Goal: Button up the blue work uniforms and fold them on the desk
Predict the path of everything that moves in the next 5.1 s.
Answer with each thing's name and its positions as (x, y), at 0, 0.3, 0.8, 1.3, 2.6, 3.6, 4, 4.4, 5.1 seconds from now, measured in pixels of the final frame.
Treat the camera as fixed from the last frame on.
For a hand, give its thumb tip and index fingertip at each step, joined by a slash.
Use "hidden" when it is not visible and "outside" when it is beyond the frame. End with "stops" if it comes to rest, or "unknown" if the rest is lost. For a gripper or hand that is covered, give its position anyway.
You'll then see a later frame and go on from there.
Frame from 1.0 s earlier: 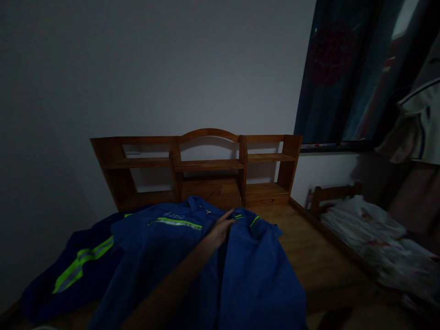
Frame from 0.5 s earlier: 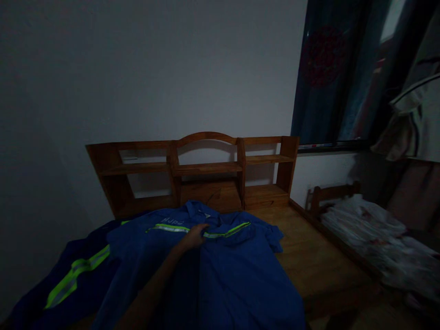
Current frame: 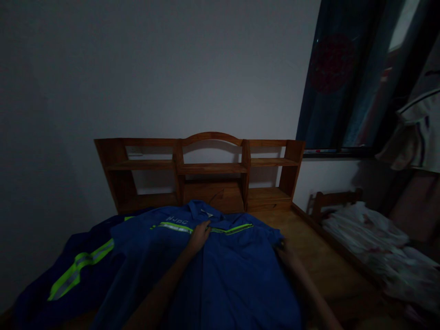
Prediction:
blue short-sleeved work shirt: (203, 268) (213, 264) (228, 258) (225, 250) (226, 258) (231, 258) stops
left hand: (210, 228)/(213, 223) (218, 227)/(221, 226) (224, 217)/(224, 220) (211, 221)/(213, 226) (220, 233)/(217, 231) (222, 225)/(223, 224) (222, 224)/(225, 224) (225, 224)/(224, 224) (221, 225)/(222, 226)

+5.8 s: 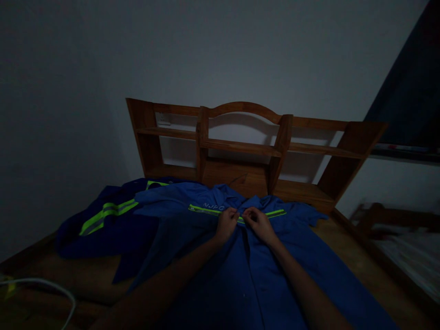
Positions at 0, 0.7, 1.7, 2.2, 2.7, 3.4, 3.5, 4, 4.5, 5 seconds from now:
blue short-sleeved work shirt: (244, 255) (245, 255) (242, 254) (241, 249) (238, 251) (242, 237) (245, 234) (242, 246) stops
left hand: (239, 214)/(239, 214) (245, 217)/(241, 213) (237, 211)/(237, 206) (238, 205)/(235, 196) (207, 191)/(206, 183) (197, 158)/(195, 162) (199, 154)/(197, 156) (223, 195)/(228, 183) (245, 226)/(244, 226) (245, 226)/(245, 229)
right hand: (245, 215)/(244, 215) (246, 211)/(245, 214) (243, 214)/(247, 203) (250, 208)/(250, 201) (279, 206)/(284, 197) (305, 177)/(304, 175) (301, 174)/(301, 169) (285, 205)/(282, 193) (262, 224)/(254, 226) (258, 228)/(251, 232)

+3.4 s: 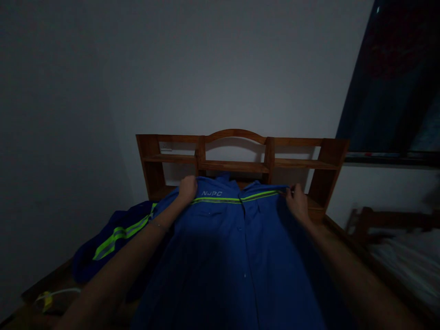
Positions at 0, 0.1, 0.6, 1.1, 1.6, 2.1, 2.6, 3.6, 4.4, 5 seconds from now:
blue short-sleeved work shirt: (239, 249) (241, 246) (241, 258) (241, 254) (242, 256) (242, 258) (240, 258) stops
left hand: (196, 181)/(195, 183) (198, 177)/(197, 178) (221, 211)/(224, 200) (242, 238)/(242, 239) (242, 239)/(243, 241) (242, 237)/(242, 238) (236, 246)/(235, 243) (237, 244)/(239, 241) (239, 242)/(237, 237) (240, 242)/(237, 238)
right hand: (288, 190)/(288, 188) (284, 188)/(285, 183) (275, 216)/(272, 206) (257, 235)/(250, 238) (253, 240)/(248, 244) (252, 242)/(244, 240) (247, 246)/(244, 243) (243, 242)/(243, 241) stops

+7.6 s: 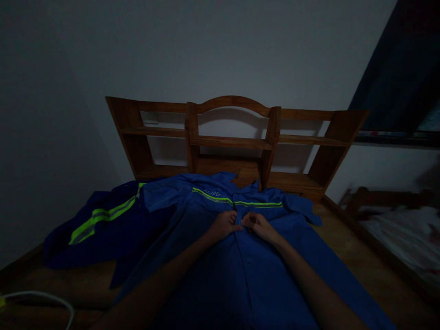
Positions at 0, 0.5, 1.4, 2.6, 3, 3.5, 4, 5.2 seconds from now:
blue short-sleeved work shirt: (237, 242) (239, 243) (241, 234) (244, 247) (235, 252) (236, 251) (240, 241) (242, 244)
left hand: (245, 230)/(239, 224) (235, 224)/(237, 221) (206, 186)/(211, 182) (241, 228)/(244, 214) (243, 235)/(242, 208) (245, 233)/(248, 223) (246, 239)/(253, 222) (243, 227)/(243, 221)
right hand: (242, 222)/(244, 223) (263, 212)/(264, 208) (290, 194)/(290, 192) outside/(285, 289) outside/(239, 297) (254, 308)/(247, 295) (256, 213)/(251, 223) (251, 222)/(251, 227)

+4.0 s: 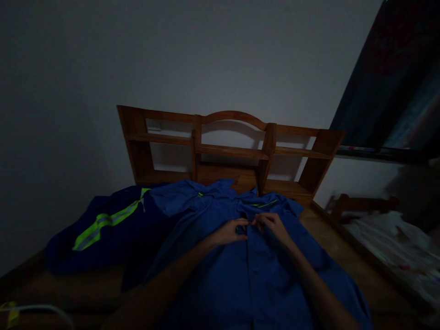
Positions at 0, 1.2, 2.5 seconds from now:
left hand: (251, 240)/(256, 225) (246, 230)/(245, 225) (247, 234)/(244, 228)
right hand: (259, 216)/(254, 225) (254, 225)/(253, 230) (251, 228)/(249, 227)

